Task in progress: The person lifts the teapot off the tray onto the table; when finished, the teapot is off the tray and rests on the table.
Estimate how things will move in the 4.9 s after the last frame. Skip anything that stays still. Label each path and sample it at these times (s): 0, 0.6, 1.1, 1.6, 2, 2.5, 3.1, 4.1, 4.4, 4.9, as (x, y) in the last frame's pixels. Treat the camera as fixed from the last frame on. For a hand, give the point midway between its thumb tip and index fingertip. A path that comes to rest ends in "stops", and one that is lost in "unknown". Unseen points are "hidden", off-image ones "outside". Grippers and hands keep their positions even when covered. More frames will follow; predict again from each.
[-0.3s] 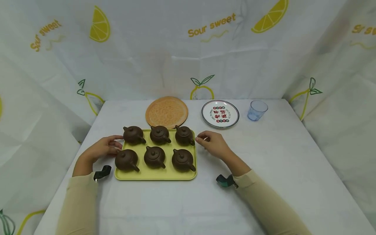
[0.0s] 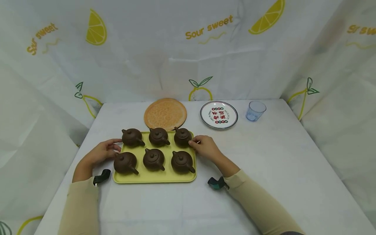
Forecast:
brown clay teapot: (182, 137) (199, 133) (207, 138) stops
brown clay teapot: (182, 162) (182, 162) (182, 162) (182, 162) (182, 162) (182, 162) (188, 156) (233, 130) (232, 134) (232, 136)
right hand: (194, 144) (212, 141) (220, 145) (220, 146) (201, 164) (196, 172) (205, 163) (250, 138) (248, 141) (247, 143)

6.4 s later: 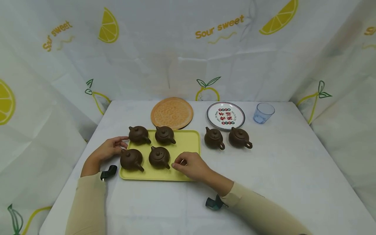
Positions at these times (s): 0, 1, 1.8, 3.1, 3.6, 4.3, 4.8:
brown clay teapot: (159, 157) (171, 153) (241, 127) (266, 139) stops
right hand: (178, 166) (186, 162) (260, 137) (284, 148) (280, 135) (191, 134) (175, 141)

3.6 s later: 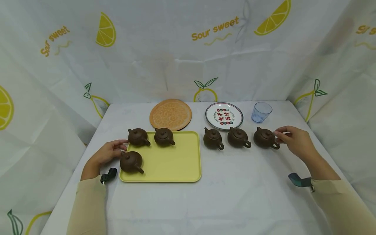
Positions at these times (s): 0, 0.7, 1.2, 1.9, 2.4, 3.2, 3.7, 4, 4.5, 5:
brown clay teapot: (163, 137) (163, 137) (163, 137) (165, 138) (181, 140) (209, 164) (213, 167) stops
right hand: (278, 134) (189, 135) (174, 142) (177, 143) (195, 147) (227, 171) (230, 174) (231, 169) (186, 164) (148, 177)

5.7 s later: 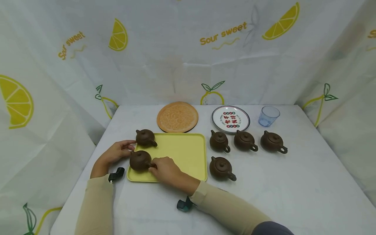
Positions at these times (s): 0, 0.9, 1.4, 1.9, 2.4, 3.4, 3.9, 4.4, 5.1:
brown clay teapot: (140, 161) (177, 144) (197, 146) (224, 147) (243, 154) (249, 163) stops
right hand: (154, 170) (194, 154) (217, 153) (245, 156) (264, 165) (269, 174) (248, 154) (179, 144) (155, 144)

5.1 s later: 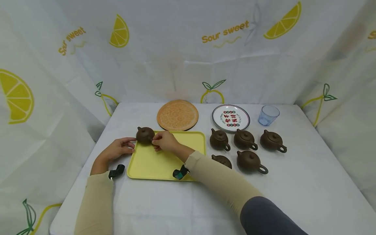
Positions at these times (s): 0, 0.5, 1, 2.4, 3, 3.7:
brown clay teapot: (145, 136) (145, 136) (152, 137) (234, 132) (274, 147) (280, 165)
right hand: (156, 142) (154, 143) (162, 143) (249, 140) (291, 159) (298, 175)

